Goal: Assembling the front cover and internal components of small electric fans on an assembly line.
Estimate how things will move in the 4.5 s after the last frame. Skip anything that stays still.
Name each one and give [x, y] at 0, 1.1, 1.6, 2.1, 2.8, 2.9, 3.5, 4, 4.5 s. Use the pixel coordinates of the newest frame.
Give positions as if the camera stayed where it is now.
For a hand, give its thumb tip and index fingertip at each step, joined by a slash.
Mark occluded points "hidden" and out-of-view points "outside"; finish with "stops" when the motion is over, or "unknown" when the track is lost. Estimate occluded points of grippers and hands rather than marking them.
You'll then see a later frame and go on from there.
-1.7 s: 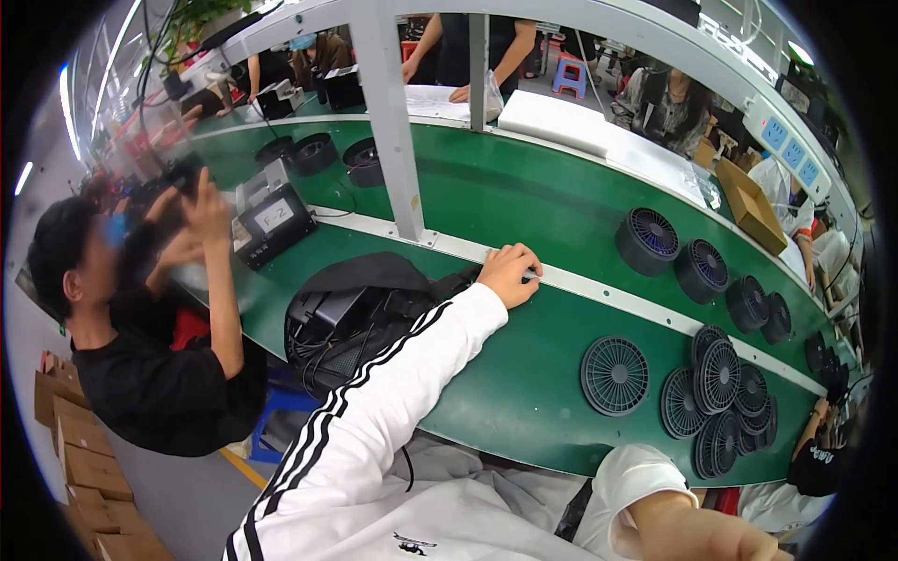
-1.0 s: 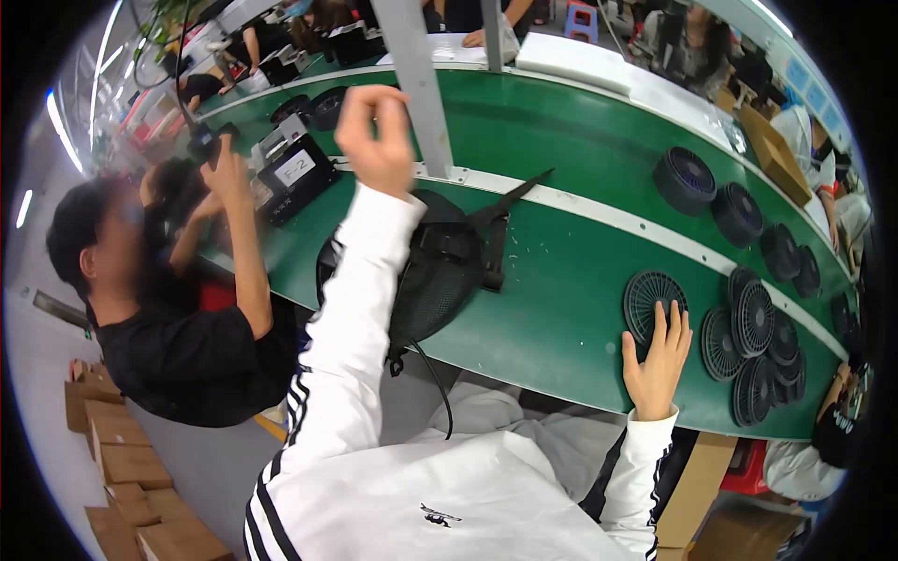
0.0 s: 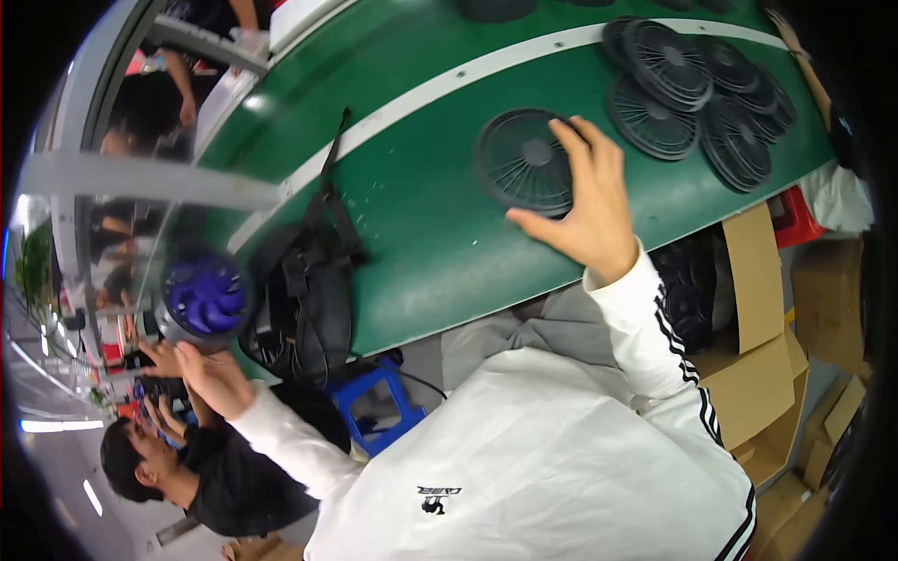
small fan with purple blades: [206, 295] [456, 260] [472, 251] [475, 254] [486, 262] [491, 259] [512, 253] [355, 109] [348, 79]
round gray fan grille: [528, 161] [526, 163] [411, 280] [410, 281] [432, 277] [437, 270] [469, 267] [335, 108] [302, 89]
round gray fan grille: [668, 63] [668, 63] [668, 63] [668, 63] [668, 63] [668, 63] [668, 54] [548, 157] [558, 157]
left hand: [184, 336]/[178, 313] [477, 322]/[468, 292] [523, 310]/[415, 222] [520, 308]/[413, 216] [532, 321]/[440, 231] [537, 317]/[440, 232] [540, 327]/[472, 236] [408, 148]/[318, 110] [302, 161]/[296, 162]
right hand: [521, 206]/[556, 121] [569, 199]/[538, 106] [481, 295]/[471, 190] [500, 314]/[451, 214] [505, 318]/[463, 230] [495, 318]/[468, 225] [653, 72]/[682, 42] [547, 201]/[545, 135] [560, 199]/[559, 132]

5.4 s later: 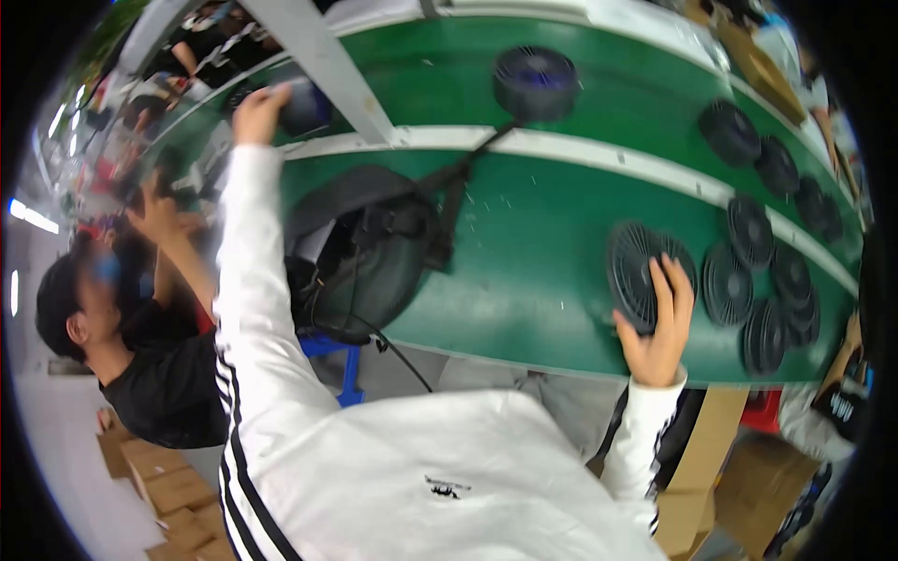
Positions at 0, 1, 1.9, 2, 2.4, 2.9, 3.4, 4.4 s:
small fan with purple blades: [299, 107] [509, 298] [544, 307] [540, 309] [543, 306] [548, 307] [571, 310] [493, 78]
round gray fan grille: [638, 275] [616, 315] [641, 327] [624, 318] [542, 306] [542, 305] [567, 311] [478, 53]
round gray fan grille: [675, 269] [677, 263] [677, 263] [677, 263] [677, 263] [677, 263] [682, 261] [623, 288]
left hand: [282, 89]/[279, 91] [448, 314]/[442, 252] [517, 377]/[513, 330] [524, 379]/[491, 263] [535, 365]/[499, 252] [547, 369]/[503, 262] [549, 380]/[530, 290] [265, 72]/[271, 72]
right hand: [616, 313]/[652, 263] [616, 370]/[628, 317] [596, 354]/[663, 293] [576, 348]/[648, 271] [524, 352]/[542, 265] [518, 357]/[535, 270] [666, 275]/[699, 246] [592, 323]/[646, 279]

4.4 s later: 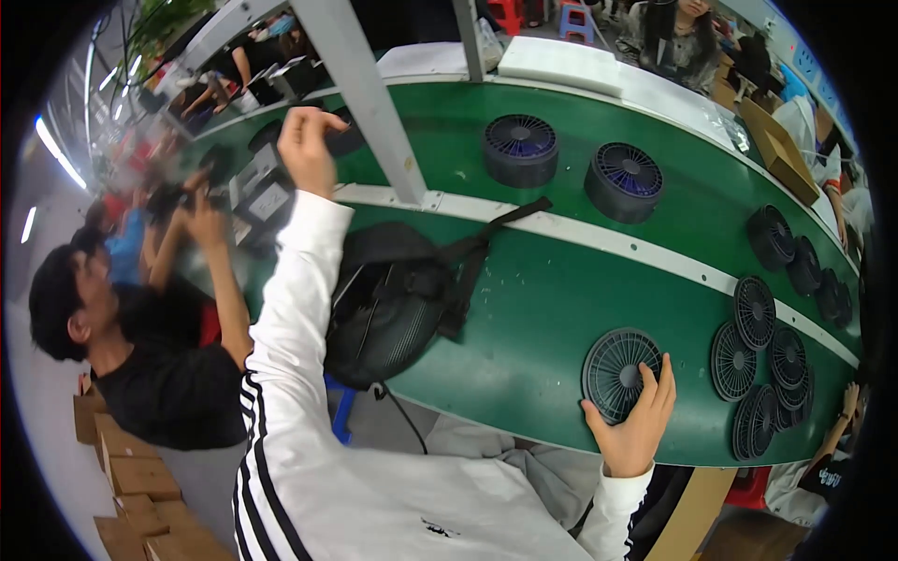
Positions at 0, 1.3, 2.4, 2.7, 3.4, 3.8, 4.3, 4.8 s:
small fan with purple blades: [344, 132] [538, 378] [562, 395] [561, 394] [557, 403] [564, 404] [556, 420] [552, 412]
round gray fan grille: [623, 374] [637, 406] [560, 395] [558, 393] [557, 400] [559, 403] [554, 418] [549, 411]
left hand: [324, 113]/[329, 114] [464, 397]/[479, 359] [547, 454]/[523, 342] [543, 453]/[523, 343] [539, 456]/[521, 357] [544, 462]/[535, 363] [530, 474]/[526, 381] [534, 470]/[524, 374]
right hand: [589, 405]/[646, 367] [608, 436]/[658, 387] [546, 453]/[544, 372] [532, 450]/[544, 371] [523, 447]/[544, 377] [538, 458]/[542, 385] [531, 467]/[542, 396] [518, 458]/[556, 379]

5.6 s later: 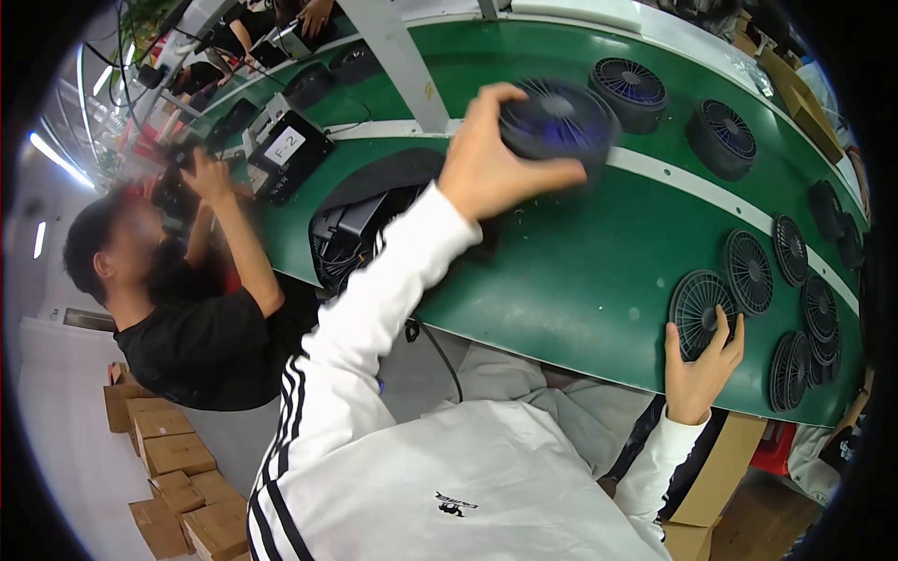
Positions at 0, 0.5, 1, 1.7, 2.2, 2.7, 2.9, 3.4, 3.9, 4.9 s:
small fan with purple blades: [558, 129] [533, 96] stops
small fan with purple blades: [354, 62] [354, 62] [342, 93] [327, 142] [559, 280] [571, 292] [569, 295] [580, 302] [597, 310] [605, 327]
round gray fan grille: [558, 112] [544, 72] stops
round gray fan grille: [702, 313] [694, 315] [696, 326] [669, 319] [685, 336] [681, 327] [675, 344] [681, 340] [617, 316] [604, 323]
left hand: [576, 180]/[517, 98] [407, 83]/[388, 57] [362, 89]/[353, 76] [250, 179]/[269, 146] [489, 264]/[506, 240] [547, 362]/[532, 241] [544, 370]/[532, 245] [552, 372]/[533, 246] [583, 381]/[560, 277] [577, 385]/[575, 283]
right hand: [678, 326]/[721, 305] [670, 330]/[713, 305] [672, 350]/[714, 317] [636, 354]/[681, 302] [676, 377]/[692, 321] [676, 369]/[701, 316] [664, 387]/[683, 333] [641, 373]/[698, 307] [565, 344]/[638, 273] [667, 290]/[708, 231]

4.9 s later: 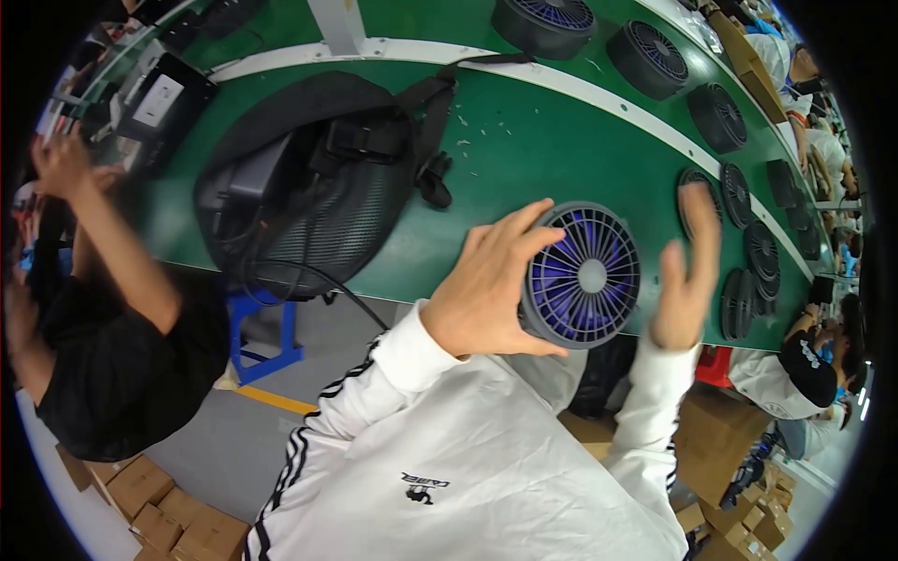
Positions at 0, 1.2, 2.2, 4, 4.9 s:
small fan with purple blades: [578, 275] outside stops
small fan with purple blades: [258, 10] [258, 10] [269, 191] [586, 273] [584, 268]
round gray fan grille: [584, 273] outside stops
round gray fan grille: [697, 201] [694, 219] [631, 235] [588, 269] [587, 262]
left hand: [553, 340]/[557, 232] outside [200, 249]/[207, 170] [562, 328]/[552, 203] [567, 329]/[553, 200]
right hand: [654, 242]/[689, 185] [673, 239]/[715, 236] [612, 273]/[664, 212] [552, 337]/[588, 227] [540, 327]/[585, 222]

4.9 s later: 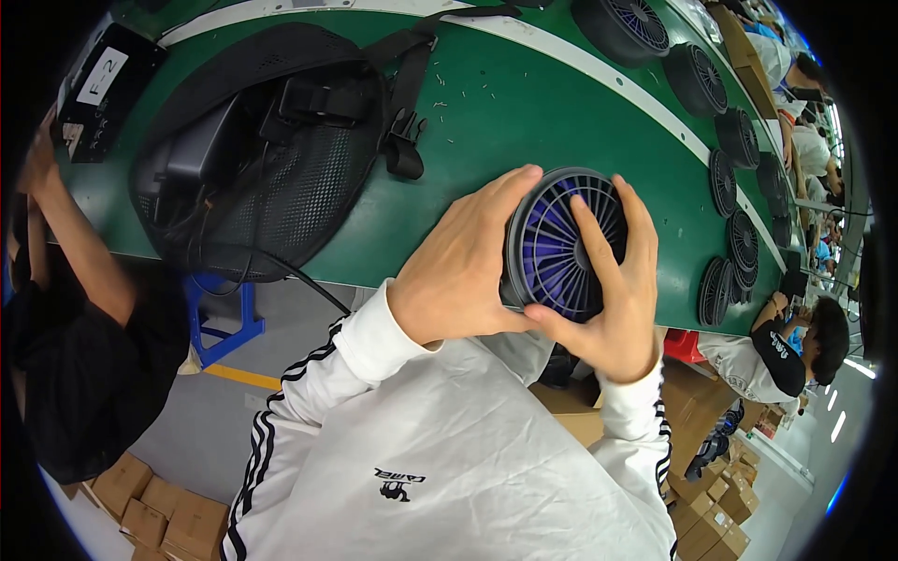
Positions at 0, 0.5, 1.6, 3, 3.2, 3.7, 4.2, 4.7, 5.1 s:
small fan with purple blades: [564, 247] [565, 253] [571, 256] [571, 250] [566, 248] [558, 117] outside stops
round gray fan grille: [572, 245] [573, 251] [580, 254] [580, 250] [576, 249] [585, 94] outside stops
round gray fan grille: [716, 292] [716, 292] [716, 292] hidden [709, 291] [618, 244] [611, 233] [613, 247] [612, 234]
left hand: [544, 313]/[542, 176] [543, 321]/[541, 177] [549, 317]/[541, 169] [540, 318]/[540, 192] [532, 321]/[547, 193] [567, 203]/[466, 42] outside outside unknown
right hand: [517, 312]/[573, 201] [537, 315]/[573, 203] [535, 318]/[586, 203] [703, 240]/[744, 215] [718, 265]/[737, 282] [601, 266]/[652, 228] [595, 256]/[645, 220] [597, 268]/[648, 231] [593, 260]/[645, 222]

